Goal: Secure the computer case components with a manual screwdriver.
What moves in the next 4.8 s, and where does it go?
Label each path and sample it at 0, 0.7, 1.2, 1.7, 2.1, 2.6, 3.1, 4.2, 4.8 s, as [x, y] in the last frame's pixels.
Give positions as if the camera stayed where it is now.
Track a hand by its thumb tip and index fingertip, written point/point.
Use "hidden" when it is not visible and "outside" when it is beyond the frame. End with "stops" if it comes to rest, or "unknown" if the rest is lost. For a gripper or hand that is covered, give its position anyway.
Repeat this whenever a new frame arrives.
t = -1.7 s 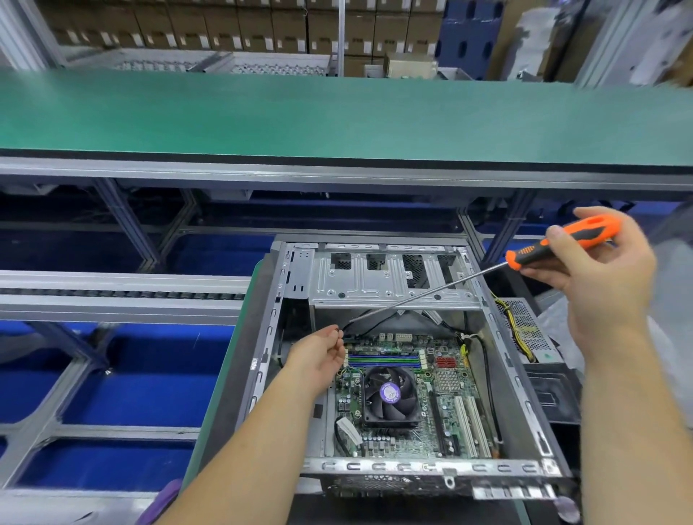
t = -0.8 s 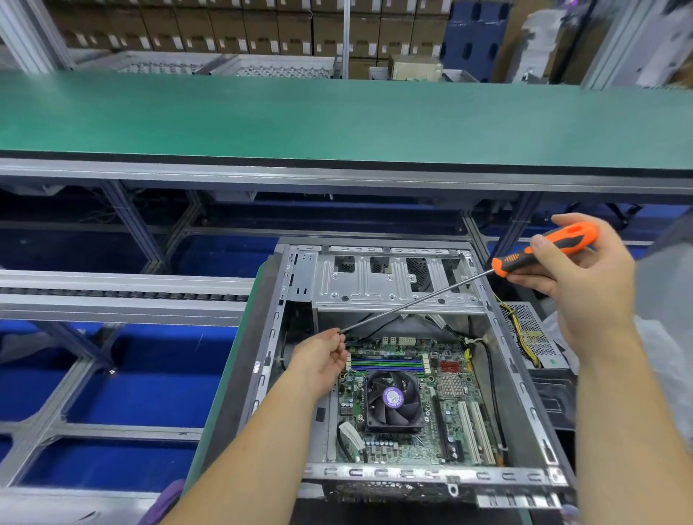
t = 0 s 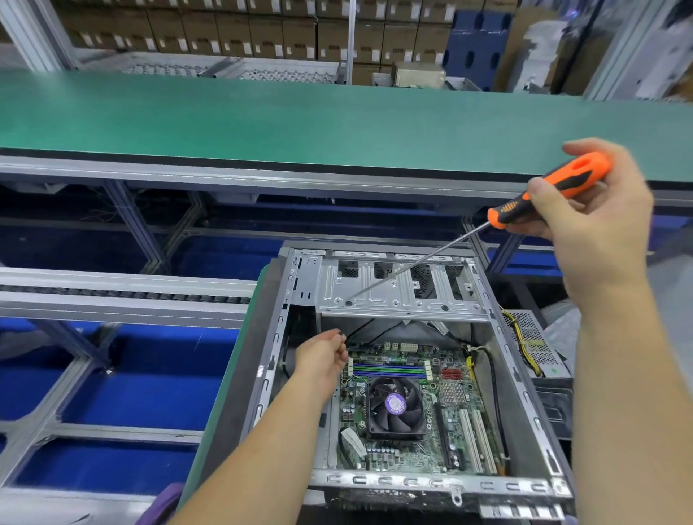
orange and black screwdriver: [506, 214] [414, 190] [378, 197] [381, 198] [384, 196] [382, 199] [383, 201] [380, 208] [373, 214]
left hand: [340, 345]/[341, 336] [343, 341]/[343, 332] [342, 346]/[342, 338] [343, 345]/[344, 338] [343, 344]/[343, 338] [341, 344]/[342, 338] [340, 343]/[340, 337] [343, 347]/[341, 338] [328, 361]/[329, 360]
right hand: [533, 181]/[563, 147] [413, 159]/[427, 108] [373, 167]/[377, 124] [377, 167]/[381, 124] [380, 169]/[385, 125] [381, 172]/[379, 129] [381, 175]/[382, 131] [375, 182]/[379, 141] [366, 191]/[370, 151]

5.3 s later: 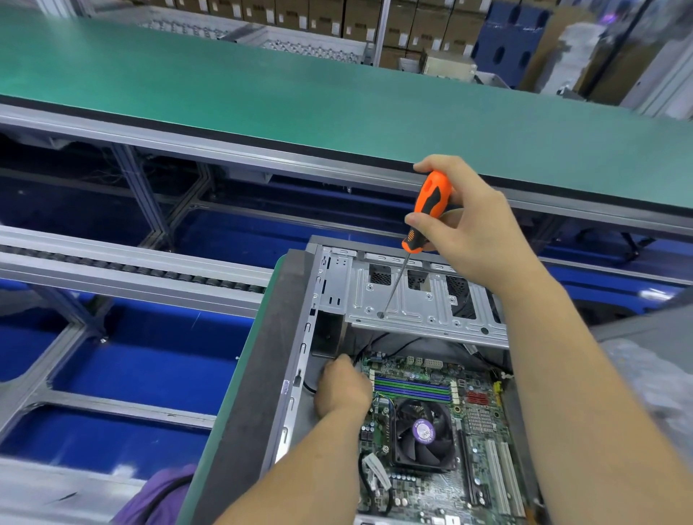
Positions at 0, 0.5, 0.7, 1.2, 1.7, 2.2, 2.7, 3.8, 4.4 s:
orange and black screwdriver: [416, 240] [411, 247] [409, 247] [406, 248] [406, 248] [408, 247] [403, 249] stops
left hand: [353, 374]/[350, 364] [347, 377]/[349, 364] [346, 379]/[349, 365] [355, 362]/[359, 361] [344, 366]/[360, 360] [358, 363]/[361, 353] [356, 364]/[361, 354] [359, 364]/[363, 352] [357, 366]/[364, 365]
right hand: [406, 217]/[414, 171] [403, 227]/[410, 182] [399, 226]/[404, 182] [395, 228]/[406, 186] [393, 225]/[400, 181] [389, 223]/[401, 179] [404, 215]/[404, 169] [397, 230]/[395, 179] [403, 235]/[401, 189]

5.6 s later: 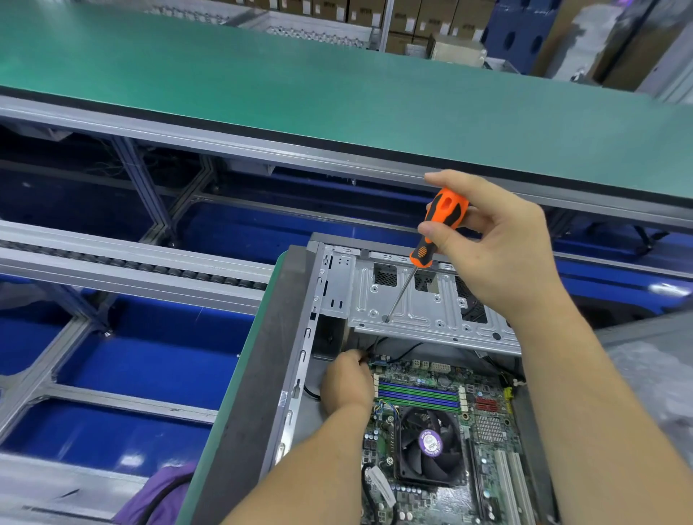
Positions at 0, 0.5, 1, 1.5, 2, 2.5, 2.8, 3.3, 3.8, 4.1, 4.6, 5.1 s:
right hand: [423, 225]/[427, 173] [424, 225]/[419, 166] [419, 223]/[418, 174] [415, 228]/[415, 183] [419, 224]/[416, 178] [427, 225]/[423, 175] [414, 228]/[412, 178] [422, 227]/[418, 175] [411, 227]/[406, 167] [416, 231]/[414, 174] [421, 242]/[415, 179] [415, 237]/[414, 169]

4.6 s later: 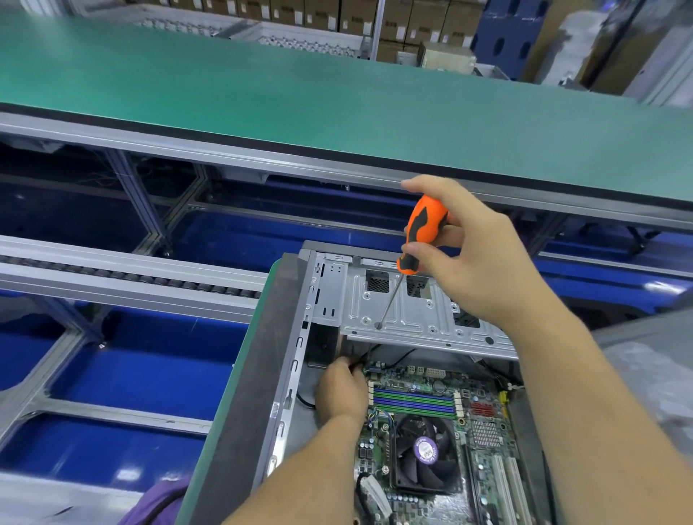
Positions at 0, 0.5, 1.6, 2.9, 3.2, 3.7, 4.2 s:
right hand: [409, 249]/[401, 187] [404, 244]/[400, 177] [405, 245]/[398, 188] [384, 239]/[408, 222] [386, 240]/[380, 201] [379, 233]/[382, 196] [385, 215]/[389, 192]

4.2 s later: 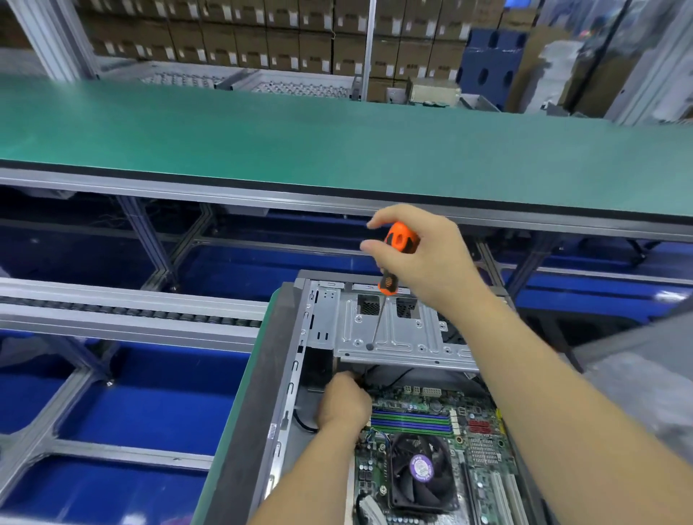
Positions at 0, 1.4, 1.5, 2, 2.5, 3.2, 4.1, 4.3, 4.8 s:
left hand: [355, 392]/[359, 390] [388, 289]/[399, 270] [387, 290]/[399, 270] [391, 298]/[399, 282] [396, 298]/[399, 282] [397, 292]/[401, 278] [400, 298]/[400, 276] [388, 306]/[396, 292] [344, 430]/[347, 418]
right hand: [362, 246]/[363, 226] [391, 268]/[379, 219] [387, 270]/[374, 219] [381, 271]/[370, 217] [380, 271]/[368, 223] [382, 272]/[370, 220] [387, 266]/[383, 211] [385, 275]/[381, 220] [385, 267]/[385, 210]

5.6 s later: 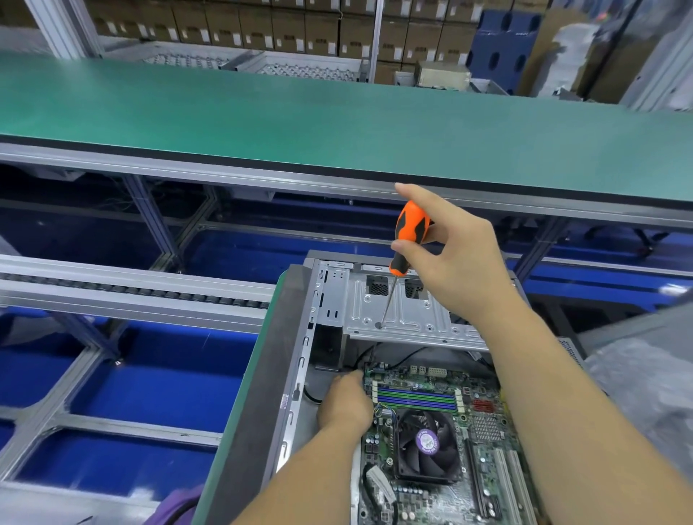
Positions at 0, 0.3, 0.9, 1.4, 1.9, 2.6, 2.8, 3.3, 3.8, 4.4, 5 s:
left hand: [348, 398]/[357, 367] [349, 391]/[358, 365] [359, 371]/[366, 365] [355, 371]/[365, 358] [353, 374]/[359, 378] [353, 375]/[360, 381] [354, 374]/[361, 377] [355, 373]/[362, 374] [354, 374]/[361, 374] [354, 373]/[362, 369] [355, 373]/[362, 365]
right hand: [394, 244]/[397, 185] [397, 244]/[399, 184] [396, 242]/[400, 181] [391, 241]/[395, 185] [392, 242]/[384, 204] [388, 238]/[379, 198] [383, 235]/[390, 189] [384, 238]/[374, 190] [380, 235]/[367, 191] [376, 234]/[384, 176] [374, 232]/[376, 172]

